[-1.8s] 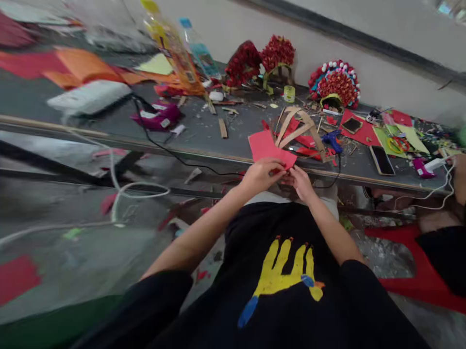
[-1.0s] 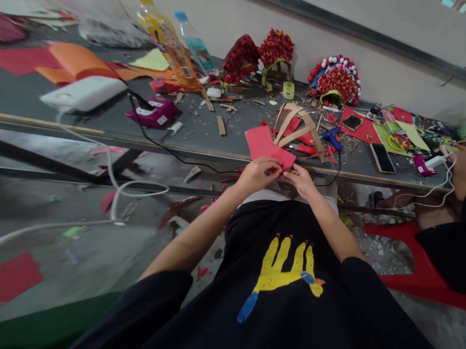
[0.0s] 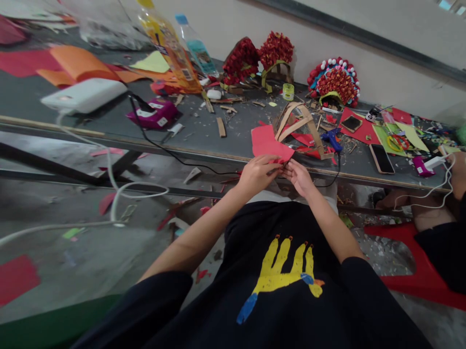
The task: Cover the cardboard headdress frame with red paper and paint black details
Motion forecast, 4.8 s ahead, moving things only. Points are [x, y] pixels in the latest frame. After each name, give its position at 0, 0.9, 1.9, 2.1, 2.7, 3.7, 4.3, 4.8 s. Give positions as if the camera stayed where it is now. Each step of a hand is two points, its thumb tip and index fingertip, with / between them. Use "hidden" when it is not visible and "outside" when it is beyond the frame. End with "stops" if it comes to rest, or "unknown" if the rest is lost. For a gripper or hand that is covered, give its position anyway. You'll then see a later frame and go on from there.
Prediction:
left hand: [280, 169]/[282, 168] [255, 161]/[256, 162] [277, 169]/[280, 169] [281, 171]/[281, 169] [276, 169]/[276, 171] [280, 170]/[281, 174] [282, 171]/[283, 172] [279, 168]/[281, 171]
right hand: [285, 161]/[283, 160] [278, 163]/[281, 160] [283, 172]/[283, 166] [284, 176]/[283, 166] [280, 176]/[279, 167] [283, 167]/[284, 169] [284, 173]/[285, 168] [283, 174]/[284, 167]

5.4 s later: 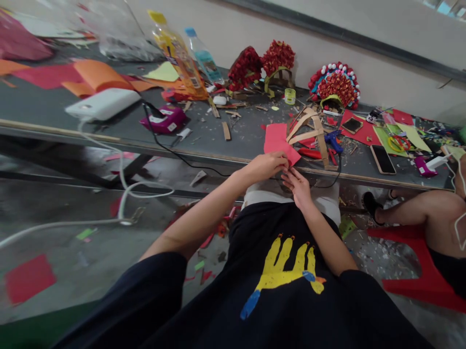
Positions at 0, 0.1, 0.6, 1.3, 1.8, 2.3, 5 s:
cardboard headdress frame with red paper: [293, 138] [294, 137] [293, 138] [293, 139] [292, 138] [292, 140] [280, 158]
left hand: [284, 167]/[286, 169] [284, 167]/[287, 168] [284, 166]/[287, 167] [277, 159]/[279, 161] [284, 170]/[286, 161] [283, 174]/[287, 173] [260, 142]/[275, 160]
right hand: [288, 173]/[288, 167] [288, 173]/[289, 167] [291, 172]/[290, 166] [285, 170]/[286, 163] [286, 170]/[287, 163] [287, 160]/[288, 169] unknown

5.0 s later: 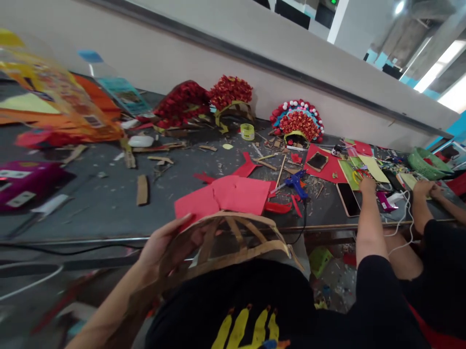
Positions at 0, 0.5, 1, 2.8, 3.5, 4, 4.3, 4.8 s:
cardboard headdress frame with red paper: [227, 225] hidden hidden hidden [205, 207] [215, 199] [214, 200] [200, 203]
scissors with yellow and red handles: hidden hidden [360, 161] [292, 278] [282, 243] [275, 247] [273, 251] [274, 252]

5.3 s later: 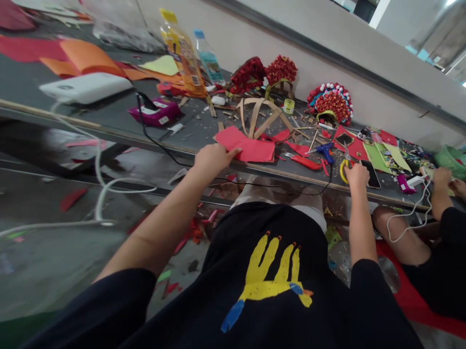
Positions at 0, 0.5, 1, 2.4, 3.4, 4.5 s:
cardboard headdress frame with red paper: [251, 134] [254, 132] [255, 132] [262, 134] stops
blue hot glue gun: [325, 149] [327, 148] [340, 133] [296, 145] [294, 151] [293, 155]
left hand: [238, 150]/[227, 161] [246, 135]/[237, 126] [247, 135]/[240, 128] [252, 137]/[243, 128] stops
right hand: [343, 167]/[351, 169] [326, 155]/[335, 153] [337, 138]/[335, 141] [297, 141]/[292, 155] [296, 150]/[296, 164] [295, 154]/[298, 167]

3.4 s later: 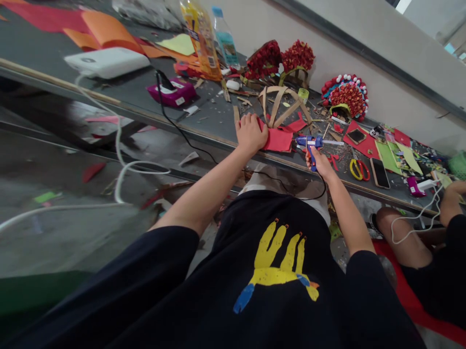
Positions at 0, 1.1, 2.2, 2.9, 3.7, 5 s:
blue hot glue gun: [312, 142] [311, 146] [338, 144] [341, 146] stops
thin wooden stick: [325, 132] [325, 132] [325, 132] [327, 126] [283, 160] [289, 162]
left hand: [265, 125]/[257, 115] [265, 126]/[257, 115] [265, 125]/[256, 114] [265, 125]/[257, 114] [268, 127]/[267, 119] [281, 146]/[289, 147]
right hand: [310, 142]/[308, 157] [308, 147]/[309, 160] [337, 149]/[343, 146] [322, 136]/[325, 137] [283, 178]/[281, 180] [281, 175]/[283, 182]

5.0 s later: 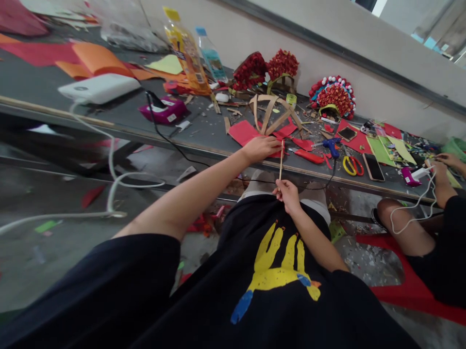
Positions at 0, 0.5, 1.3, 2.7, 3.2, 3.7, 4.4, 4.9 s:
cardboard headdress frame with red paper: [265, 129] [265, 128] hidden [265, 128] [260, 125] [249, 119] stops
thin wooden stick: [281, 164] [282, 164] [278, 160] [283, 163] [287, 161] [287, 161] [290, 160] [290, 158]
right hand: [275, 178]/[278, 185] [278, 176]/[276, 183] [274, 174]/[273, 180] [279, 177]/[276, 183] [281, 176]/[278, 183] stops

